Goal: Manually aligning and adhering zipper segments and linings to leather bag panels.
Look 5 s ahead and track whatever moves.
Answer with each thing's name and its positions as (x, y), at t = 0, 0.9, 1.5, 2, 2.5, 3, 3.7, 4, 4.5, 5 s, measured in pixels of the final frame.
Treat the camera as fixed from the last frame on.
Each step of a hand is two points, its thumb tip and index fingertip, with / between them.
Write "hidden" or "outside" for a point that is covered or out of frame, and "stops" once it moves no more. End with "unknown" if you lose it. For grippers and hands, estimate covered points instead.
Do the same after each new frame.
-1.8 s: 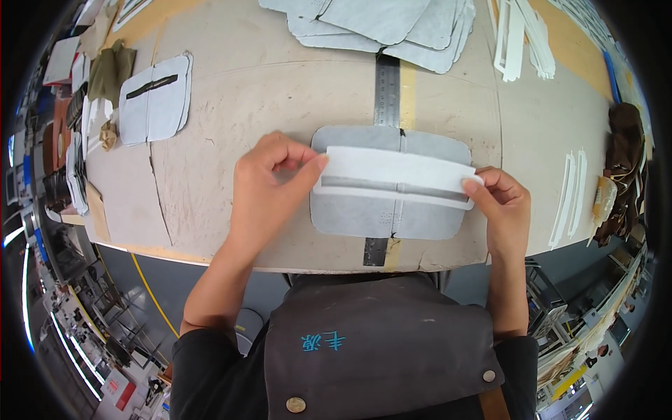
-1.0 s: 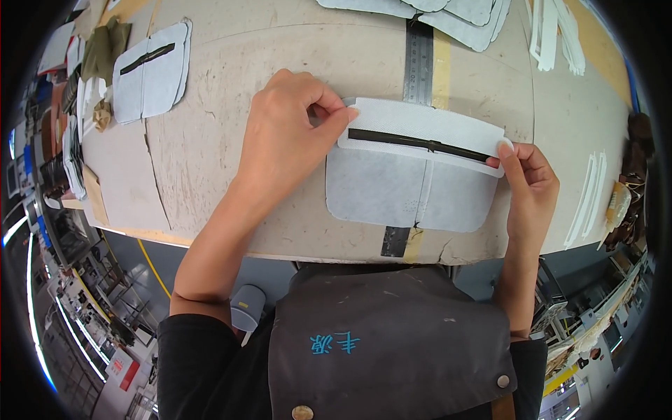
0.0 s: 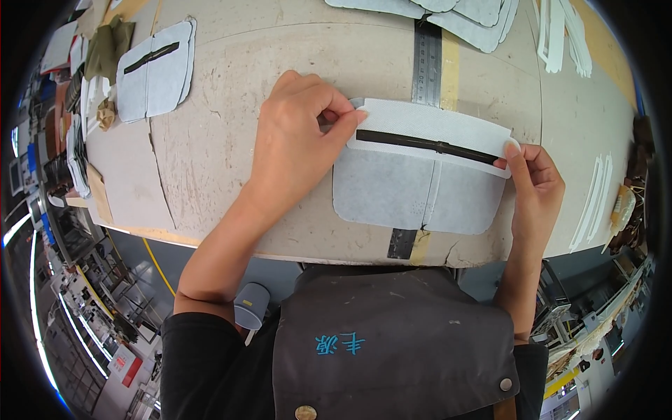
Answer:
white slotted reinforcement strip: (437, 130) (434, 132) (430, 133) (428, 130) (429, 129) (428, 129) (429, 130) (427, 130) (427, 130) (422, 127)
left hand: (351, 114)/(340, 116) (342, 132)/(337, 131) (328, 136)/(333, 130) (327, 136)/(330, 131) (326, 136)/(329, 131) (326, 137)/(329, 130) (329, 159)/(343, 148) (328, 162)/(343, 147) (337, 163)/(348, 148) (446, 170)/(454, 160)
right hand: (509, 143)/(506, 151) (506, 145)/(504, 151) (501, 157)/(506, 162) (497, 152)/(503, 160) (497, 153)/(506, 159) (492, 194)/(495, 161) (498, 191)/(498, 159) (500, 190)/(499, 163) (499, 189)/(501, 165) (480, 186)/(483, 166)

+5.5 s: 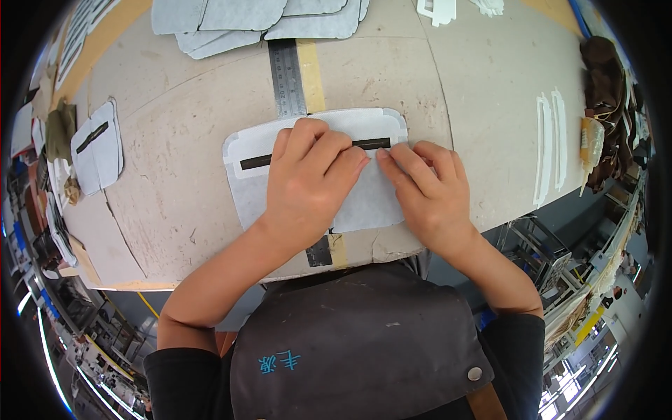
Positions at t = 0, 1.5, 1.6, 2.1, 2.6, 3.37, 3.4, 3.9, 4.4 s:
left hand: (355, 165)/(357, 154) (291, 195)/(297, 175) (306, 202)/(318, 177) (303, 186)/(315, 159) (304, 173)/(311, 159) (299, 203)/(314, 176) (295, 205)/(308, 176) (250, 203)/(257, 184) (258, 174)/(256, 150)
right hand: (401, 185)/(386, 152) (357, 195)/(333, 165) (359, 196)/(336, 165) (364, 210)/(340, 179) (361, 214)/(339, 179) (364, 208)/(349, 170) (368, 209)/(353, 171) (402, 207)/(398, 160) (413, 163)/(413, 121)

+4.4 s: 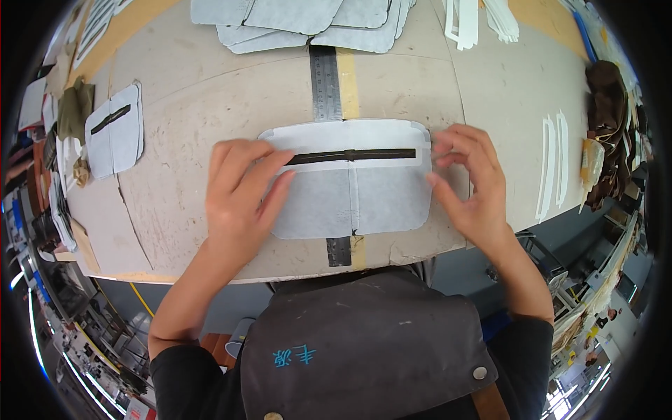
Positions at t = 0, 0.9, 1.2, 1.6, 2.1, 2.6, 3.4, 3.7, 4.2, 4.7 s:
white slotted reinforcement strip: (346, 142) (388, 192) (364, 154) (337, 137) (376, 137) (373, 141) (380, 140) (380, 141) (379, 138) (360, 139)
left hand: (283, 175)/(285, 151) (350, 195)/(351, 186) (342, 158)/(343, 146) (333, 147)/(343, 86) (352, 138)/(359, 87) (376, 128)/(380, 89) (379, 124)/(380, 84) (378, 124)/(380, 84) (365, 124)/(376, 85) (358, 121)/(364, 90)
right hand: (429, 175)/(433, 136) (371, 123)/(369, 116) (381, 130)/(356, 99) (349, 146)/(334, 104) (404, 169)/(403, 146) (418, 186)/(409, 164) (419, 188)/(410, 164) (420, 187)/(411, 161) (421, 187)/(400, 152) (409, 189)/(397, 158)

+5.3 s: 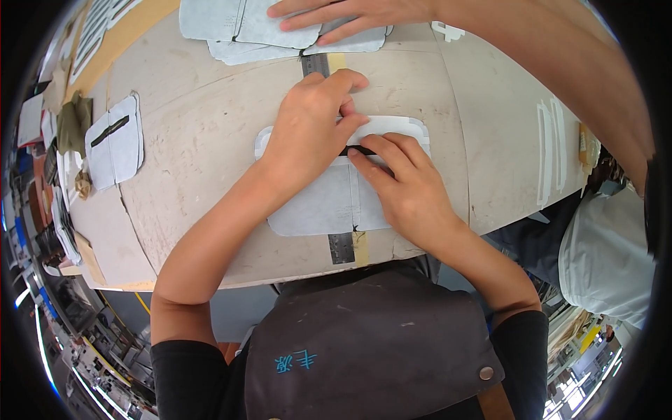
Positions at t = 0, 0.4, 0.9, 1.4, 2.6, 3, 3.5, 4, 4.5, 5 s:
white slotted reinforcement strip: (365, 129) (348, 134) (340, 133) stops
left hand: (358, 116)/(361, 87) (335, 120)/(341, 94) (322, 112)/(328, 85) (289, 137)/(287, 126) (284, 149)/(291, 129) (286, 178)/(307, 145) (308, 183)/(310, 132) (290, 195)/(285, 143) (270, 209)/(280, 156) (264, 209)/(280, 171)
right hand: (380, 182)/(361, 154) (380, 181)/(362, 154) (381, 178)/(361, 150) (349, 178)/(326, 155) (343, 176)/(321, 151) (344, 180)/(325, 148) (330, 178)/(328, 130) (345, 183)/(343, 135) (393, 175)/(381, 123) (429, 177)/(416, 133)

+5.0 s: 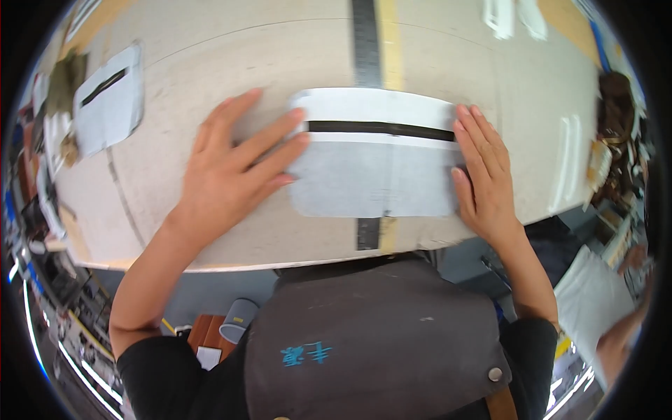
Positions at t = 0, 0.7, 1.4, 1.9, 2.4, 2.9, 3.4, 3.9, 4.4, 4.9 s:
white slotted reinforcement strip: (384, 113) (384, 113) (384, 113) (384, 113) (384, 113) (384, 113) (384, 113) (384, 113) (384, 113) (429, 130)
left hand: (275, 183)/(300, 142) (255, 177)/(277, 141) (363, 177)/(384, 109) (364, 149)/(357, 93) (359, 119)/(343, 80) (354, 111)/(338, 82) (342, 132)/(336, 95) (287, 176)/(302, 144) (354, 120)/(363, 102) (443, 116)/(432, 110)
right hand: (456, 167)/(454, 121) (460, 176)/(449, 148) (413, 163)/(405, 106) (421, 142)/(411, 94) (425, 125)/(418, 73) (420, 118)/(414, 68) (431, 133)/(419, 86) (456, 185)/(453, 143) (451, 178)/(460, 147) (455, 144)/(457, 111)

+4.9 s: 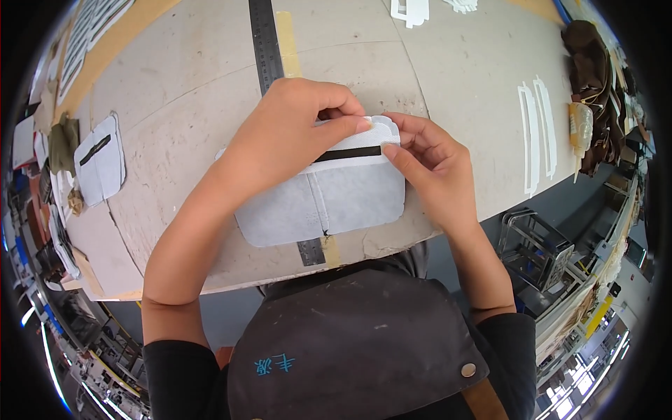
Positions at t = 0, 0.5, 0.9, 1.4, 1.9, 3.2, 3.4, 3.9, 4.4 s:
white slotted reinforcement strip: (344, 145) (337, 152) (320, 154) (322, 140) (312, 147) (288, 135) (293, 19) outside outside
grey bag panel with zipper slot: (315, 182) (313, 190) (311, 191) (328, 178) (321, 182) (300, 170) (306, 54) (233, 16) (233, 16)
grey bag panel with zipper slot: (99, 162) (99, 162) (99, 162) (99, 162) (99, 162) (99, 162) (99, 162) (97, 168) (272, 183)
left hand: (361, 126)/(353, 124) (358, 127)/(354, 130) (340, 129)/(335, 132) (243, 157)/(248, 153) (234, 165)/(241, 160) (264, 147)/(254, 132) (180, 125)/(166, 110) (120, 174)/(116, 171) (232, 156)/(219, 129)
right hand: (385, 150)/(383, 117) (384, 159)/(379, 126) (385, 153)/(381, 128) (421, 135)/(418, 116) (417, 135)/(409, 118) (377, 119)/(376, 97) (367, 1)/outside (281, 46)/(270, 32) (325, 115)/(310, 126)

